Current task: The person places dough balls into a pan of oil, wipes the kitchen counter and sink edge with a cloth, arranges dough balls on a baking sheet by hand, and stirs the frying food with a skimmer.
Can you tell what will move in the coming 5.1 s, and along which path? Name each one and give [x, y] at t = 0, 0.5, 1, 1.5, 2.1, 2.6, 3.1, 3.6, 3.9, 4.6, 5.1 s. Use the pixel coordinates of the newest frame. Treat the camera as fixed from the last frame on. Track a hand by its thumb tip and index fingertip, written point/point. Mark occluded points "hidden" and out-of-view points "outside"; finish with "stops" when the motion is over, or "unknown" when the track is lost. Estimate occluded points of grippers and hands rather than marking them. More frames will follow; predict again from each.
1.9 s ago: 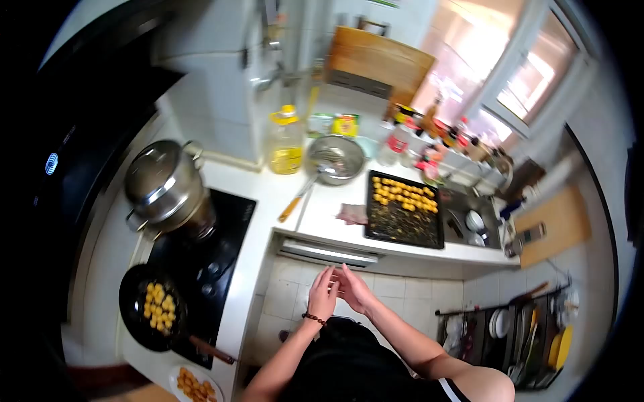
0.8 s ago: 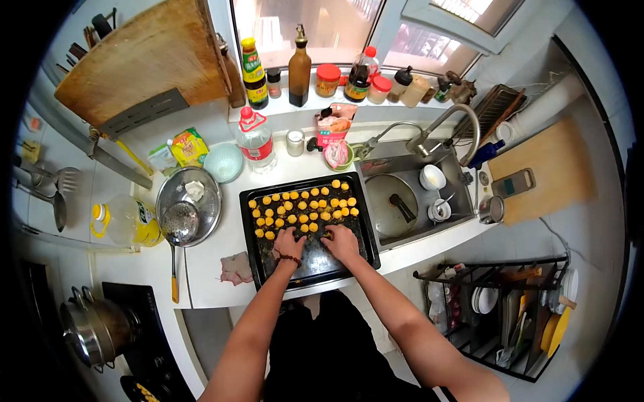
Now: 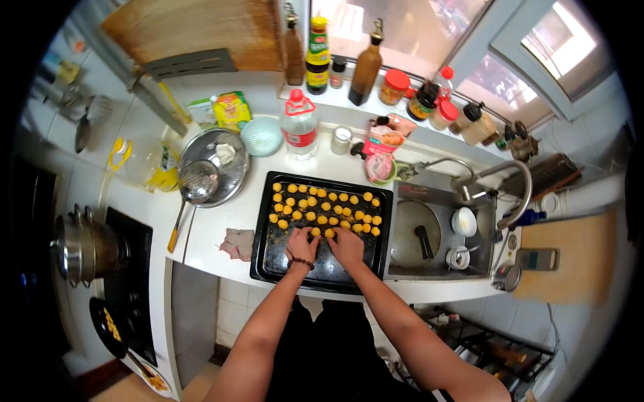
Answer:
yellow dough ball: [315, 231] [229, 305] [148, 394] [110, 357] hidden hidden hidden hidden hidden hidden hidden
yellow dough ball: [329, 233] [250, 286] [136, 358] [92, 337] [102, 327] [110, 319] hidden hidden hidden hidden hidden
left hand: [316, 234]/[308, 227] [231, 305]/[222, 300] [151, 395]/[147, 393] [112, 358]/[110, 358] [117, 348]/[115, 347] [109, 353]/[107, 352] [98, 354]/[95, 348] [150, 364]/[176, 358] [207, 353]/[244, 362] [267, 237]/[262, 227] [275, 226]/[272, 214]
right hand: [327, 237]/[333, 227] [245, 290]/[246, 277] [136, 365]/[131, 357] [91, 340]/[88, 335] [101, 318]/[102, 317] [104, 316]/[104, 314] [97, 333]/[102, 332] [184, 356]/[185, 337] [285, 372]/[252, 351] [300, 264]/[305, 258] [281, 232]/[289, 227]

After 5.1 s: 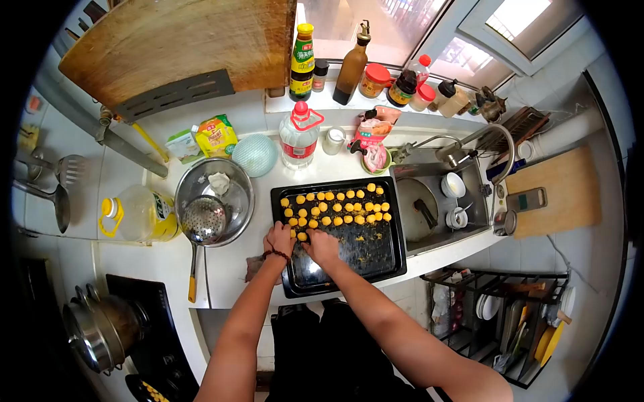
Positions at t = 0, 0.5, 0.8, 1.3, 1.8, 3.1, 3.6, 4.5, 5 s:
yellow dough ball: [292, 233] [282, 250] [258, 311] outside outside hidden hidden hidden hidden
yellow dough ball: [302, 236] [300, 237] [287, 271] outside outside hidden hidden hidden hidden
left hand: [293, 238]/[287, 228] [289, 250]/[280, 245] [263, 310]/[253, 307] outside outside outside [285, 384]/[307, 368] [377, 224]/[373, 212] [370, 213]/[368, 210]
right hand: [304, 242]/[310, 235] [299, 240]/[303, 233] [285, 279]/[285, 267] outside outside [164, 401]/[165, 398] [308, 365]/[308, 347] [402, 222]/[405, 211] [389, 216]/[392, 210]

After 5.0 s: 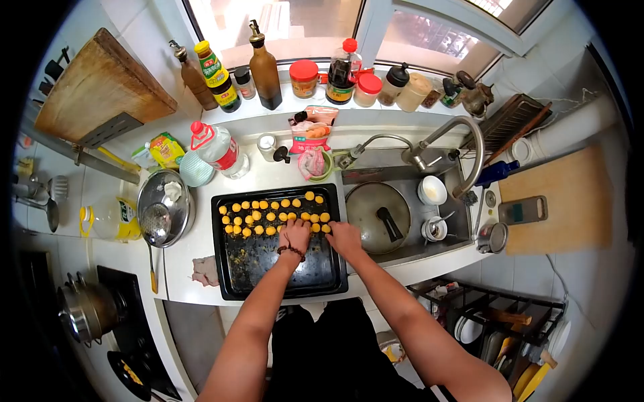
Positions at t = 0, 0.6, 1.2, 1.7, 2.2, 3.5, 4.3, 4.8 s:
yellow dough ball: [316, 228] [247, 288] outside outside hidden hidden hidden hidden
yellow dough ball: [326, 228] [292, 262] [176, 394] [124, 397] [110, 379] hidden hidden hidden
left hand: [306, 230]/[304, 226] [249, 287]/[245, 284] outside outside [130, 380]/[128, 379] outside outside outside
right hand: [327, 234]/[332, 227] [292, 269]/[294, 257] [178, 400]/[171, 393] [126, 401]/[122, 396] [110, 382]/[106, 377] [122, 376]/[123, 376] stops

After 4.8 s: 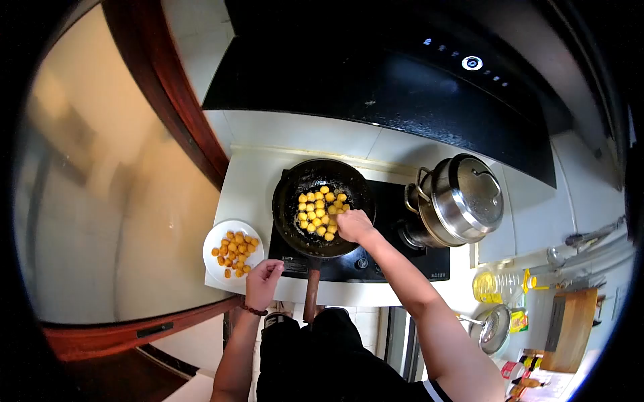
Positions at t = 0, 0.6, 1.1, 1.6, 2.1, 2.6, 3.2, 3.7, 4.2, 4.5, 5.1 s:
metal skimmer with yellow handle: [474, 321] [474, 321] [474, 321] [478, 322] [476, 322] [500, 351] [432, 302] [355, 223] [348, 225] [350, 223] [372, 246]
left hand: [280, 264]/[282, 261] [378, 313]/[385, 298] [434, 355]/[433, 361] [451, 323]/[455, 313] [451, 318]/[453, 313] [468, 361]/[474, 354] [345, 333]/[343, 328] [274, 295]/[275, 292] [268, 285]/[268, 283] [271, 280]/[271, 278] [269, 279]/[269, 277]
right hand: [341, 224]/[340, 221] [380, 316]/[384, 295] [431, 363]/[430, 356] [455, 364]/[452, 358] [452, 330]/[450, 326] [477, 354]/[473, 351] [438, 353]/[437, 349] [358, 248]/[360, 250] [355, 251]/[356, 254] [355, 250]/[356, 254] [390, 283]/[391, 282]

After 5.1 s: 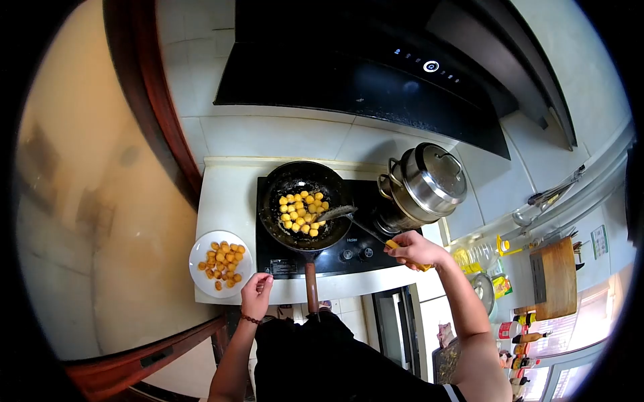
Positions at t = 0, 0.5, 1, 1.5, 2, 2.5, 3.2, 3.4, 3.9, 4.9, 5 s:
metal skimmer with yellow handle: [362, 227] [360, 235] [351, 233] [319, 196] [332, 191] [347, 210] [337, 213] [335, 216] [342, 218] [478, 317] [478, 317]
left hand: [270, 277]/[270, 276] [269, 276]/[268, 276] [268, 278]/[267, 277] [277, 275]/[275, 273] [280, 282]/[279, 281] [286, 277]/[285, 276] [284, 280]/[283, 278] [282, 280]/[282, 278] [325, 268]/[329, 265] [453, 337]/[452, 336] [454, 339]/[452, 338]
right hand: [389, 250]/[388, 252] [388, 248]/[394, 251] [378, 252]/[378, 256] [349, 216]/[349, 214] [358, 210]/[360, 213] [358, 236]/[357, 239] [340, 237]/[335, 238] [341, 241]/[336, 241] [350, 258]/[346, 258] [462, 340]/[461, 339] [462, 339]/[462, 339]

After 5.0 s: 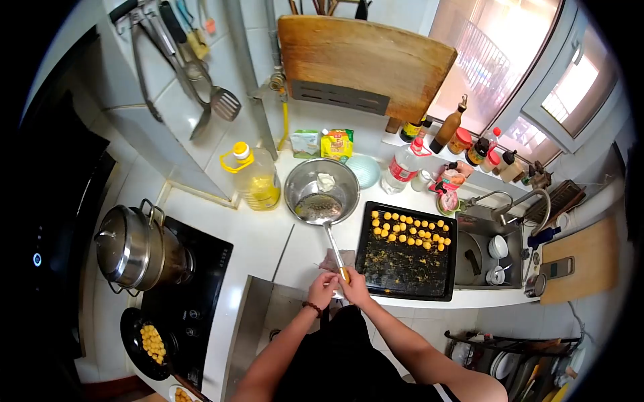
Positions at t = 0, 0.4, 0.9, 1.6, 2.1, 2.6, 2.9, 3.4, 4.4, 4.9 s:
pinkish-grey cloth: [337, 260] [337, 260] [337, 260] [334, 261] [337, 277] [334, 245] [335, 261] [286, 228] [262, 242] [280, 245]
dark chopstick: [283, 253] [283, 253] [283, 253] [283, 253] [283, 253] [283, 253] [287, 246] [257, 241] [233, 247] [260, 238]
left hand: [335, 277]/[335, 275] [327, 270]/[327, 270] [304, 284]/[305, 284] [308, 284]/[309, 284] [331, 270]/[336, 266] [279, 276]/[271, 270] [275, 266]/[272, 265] [244, 260]/[241, 254] [232, 269]/[229, 267] [247, 257]/[244, 255]
right hand: [338, 274]/[341, 269] [333, 270]/[336, 264] [324, 282]/[327, 267] [338, 269]/[333, 257] [341, 276]/[339, 267] [337, 254]/[334, 243] [337, 265]/[333, 258] [285, 232]/[283, 221] [260, 248]/[256, 238] [283, 255]/[281, 241]

